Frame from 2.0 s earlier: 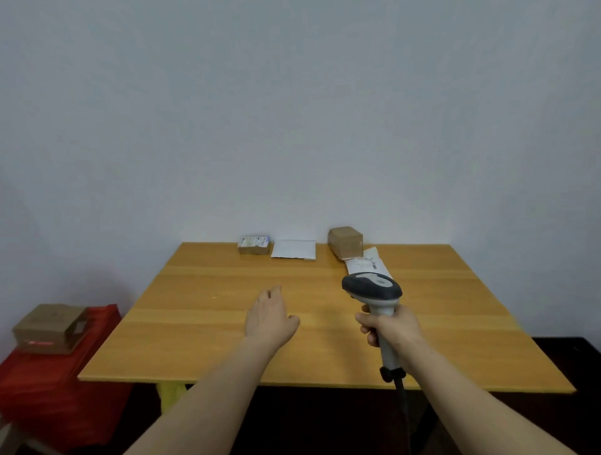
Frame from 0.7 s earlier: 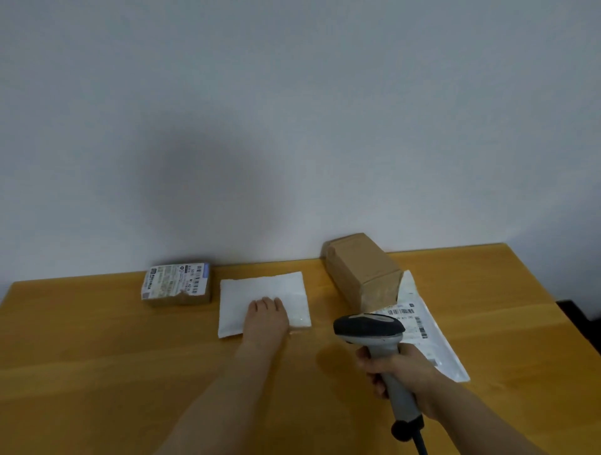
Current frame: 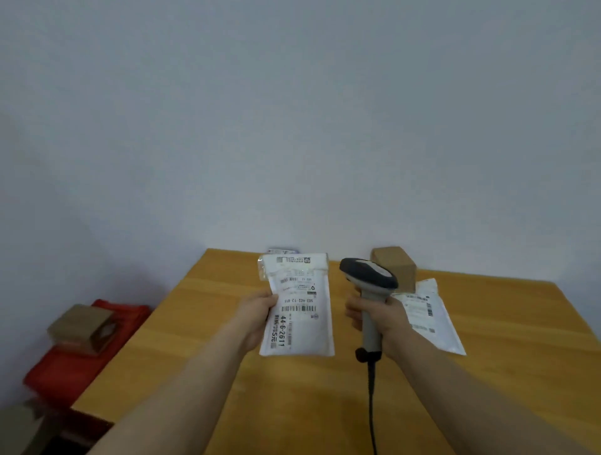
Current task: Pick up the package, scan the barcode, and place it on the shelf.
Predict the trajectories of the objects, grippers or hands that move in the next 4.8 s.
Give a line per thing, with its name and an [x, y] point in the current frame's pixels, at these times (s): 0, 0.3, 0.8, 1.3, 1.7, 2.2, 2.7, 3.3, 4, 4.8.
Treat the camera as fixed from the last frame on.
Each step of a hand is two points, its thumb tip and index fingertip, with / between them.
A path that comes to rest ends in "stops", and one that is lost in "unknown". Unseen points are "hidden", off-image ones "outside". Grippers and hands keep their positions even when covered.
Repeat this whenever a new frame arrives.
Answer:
gray and black barcode scanner: [372, 296] [310, 321] [203, 348] [177, 342] [168, 331] [151, 347] [93, 389] [85, 383] [58, 397] outside
flat white rectangular mailer: [297, 305] [238, 361] [71, 433] [11, 427] outside outside outside outside outside hidden
left hand: [278, 301]/[289, 300] [216, 345]/[235, 338] outside/[97, 406] outside [8, 406]/[12, 399] [22, 374]/[17, 362] outside outside outside unknown
right hand: [344, 299]/[351, 296] [277, 339]/[289, 329] [161, 366]/[183, 347] [127, 373]/[157, 342] [118, 349]/[146, 332] [102, 368]/[129, 360] [50, 434]/[68, 429] [44, 427]/[62, 422] [4, 448]/[30, 430] outside

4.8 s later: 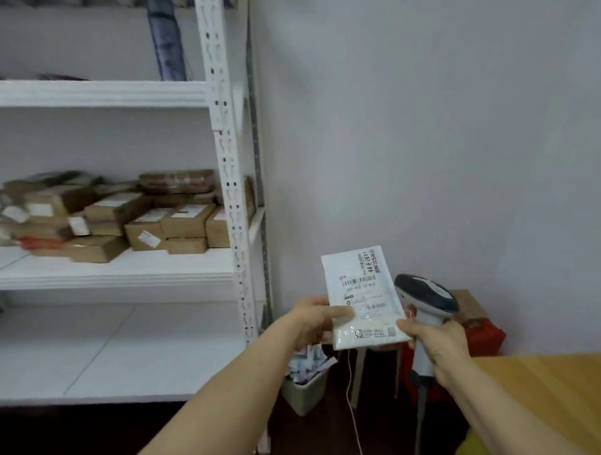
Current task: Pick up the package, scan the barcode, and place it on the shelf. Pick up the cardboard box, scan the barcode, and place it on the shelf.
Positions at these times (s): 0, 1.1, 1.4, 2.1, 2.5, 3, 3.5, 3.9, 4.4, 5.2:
gray and black barcode scanner: [427, 319] outside outside outside outside outside outside outside outside hidden
flat white rectangular mailer: [362, 296] outside outside outside outside outside outside hidden hidden hidden
left hand: [351, 316]/[350, 311] outside outside outside outside outside outside/[0, 251] [48, 330]/[67, 329] outside unknown
right hand: [397, 327]/[408, 318] outside outside outside outside outside outside outside outside unknown

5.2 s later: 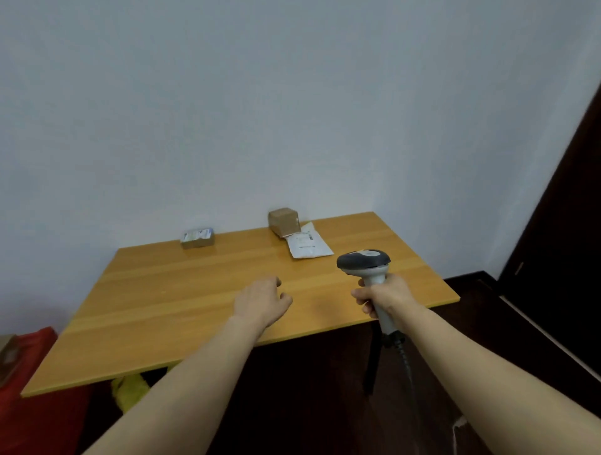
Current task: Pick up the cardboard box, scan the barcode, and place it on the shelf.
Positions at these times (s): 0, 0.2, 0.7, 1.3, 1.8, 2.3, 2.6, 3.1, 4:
gray and black barcode scanner: [373, 280] [366, 249] [340, 214] [330, 216] [325, 198] [301, 195] [280, 191] [254, 188] [255, 207]
brown cardboard box with white labels: [284, 222] [284, 222] [284, 222] [284, 219] [282, 199] [268, 210] [251, 209] [213, 227] [213, 221]
left hand: [286, 290]/[278, 278] [288, 256]/[278, 247] [296, 216]/[282, 213] [295, 212]/[268, 217] [271, 196]/[282, 201] [255, 215]/[265, 217] [234, 226]/[240, 213] [204, 226]/[205, 231] [206, 208]/[196, 217]
right hand: [352, 295]/[360, 289] [348, 261]/[354, 257] [327, 221]/[330, 219] [319, 221]/[322, 221] [312, 201]/[314, 202] [285, 204]/[292, 197] [265, 202]/[274, 192] [235, 194]/[244, 189] [236, 220]/[241, 213]

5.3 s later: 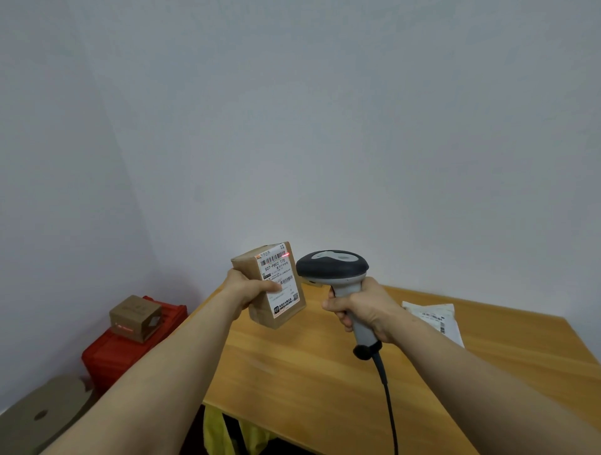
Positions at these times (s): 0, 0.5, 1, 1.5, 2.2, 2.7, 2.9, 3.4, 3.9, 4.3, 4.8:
gray and black barcode scanner: [346, 290] [328, 293] [293, 298] [174, 339] hidden hidden hidden hidden hidden hidden hidden
brown cardboard box with white labels: [270, 284] [250, 293] [223, 300] [87, 387] hidden hidden hidden hidden hidden hidden hidden
left hand: [279, 289]/[264, 276] [261, 297]/[246, 286] [233, 302]/[222, 293] [91, 384]/[108, 372] unknown
right hand: [320, 307]/[332, 301] [304, 312]/[315, 306] [266, 317]/[277, 310] [139, 360]/[156, 344] unknown

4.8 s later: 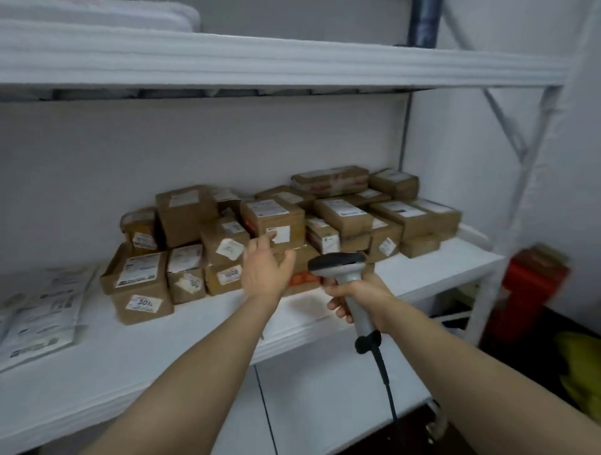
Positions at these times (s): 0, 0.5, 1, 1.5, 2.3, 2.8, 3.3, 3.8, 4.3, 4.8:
gray and black barcode scanner: [347, 284] outside outside outside outside outside outside outside outside outside
left hand: [286, 249]/[272, 232] outside outside outside outside outside outside outside outside outside
right hand: [326, 296]/[328, 296] outside outside outside outside outside outside outside outside outside

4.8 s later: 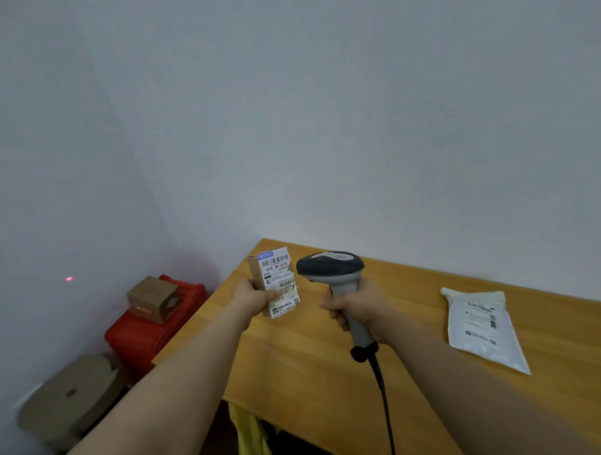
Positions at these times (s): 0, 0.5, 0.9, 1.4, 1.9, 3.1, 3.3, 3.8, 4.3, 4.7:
gray and black barcode scanner: [343, 289] [290, 293] [253, 293] [213, 316] outside hidden hidden hidden hidden hidden
small cardboard box with white and purple label: [275, 282] [227, 286] [200, 289] [146, 312] outside hidden hidden hidden hidden hidden
left hand: [280, 296]/[273, 287] [234, 299]/[228, 292] [209, 300]/[201, 293] [146, 321]/[153, 315] outside unknown
right hand: [317, 305]/[329, 307] [265, 312]/[275, 315] [230, 312]/[237, 315] [188, 336]/[194, 331] outside unknown

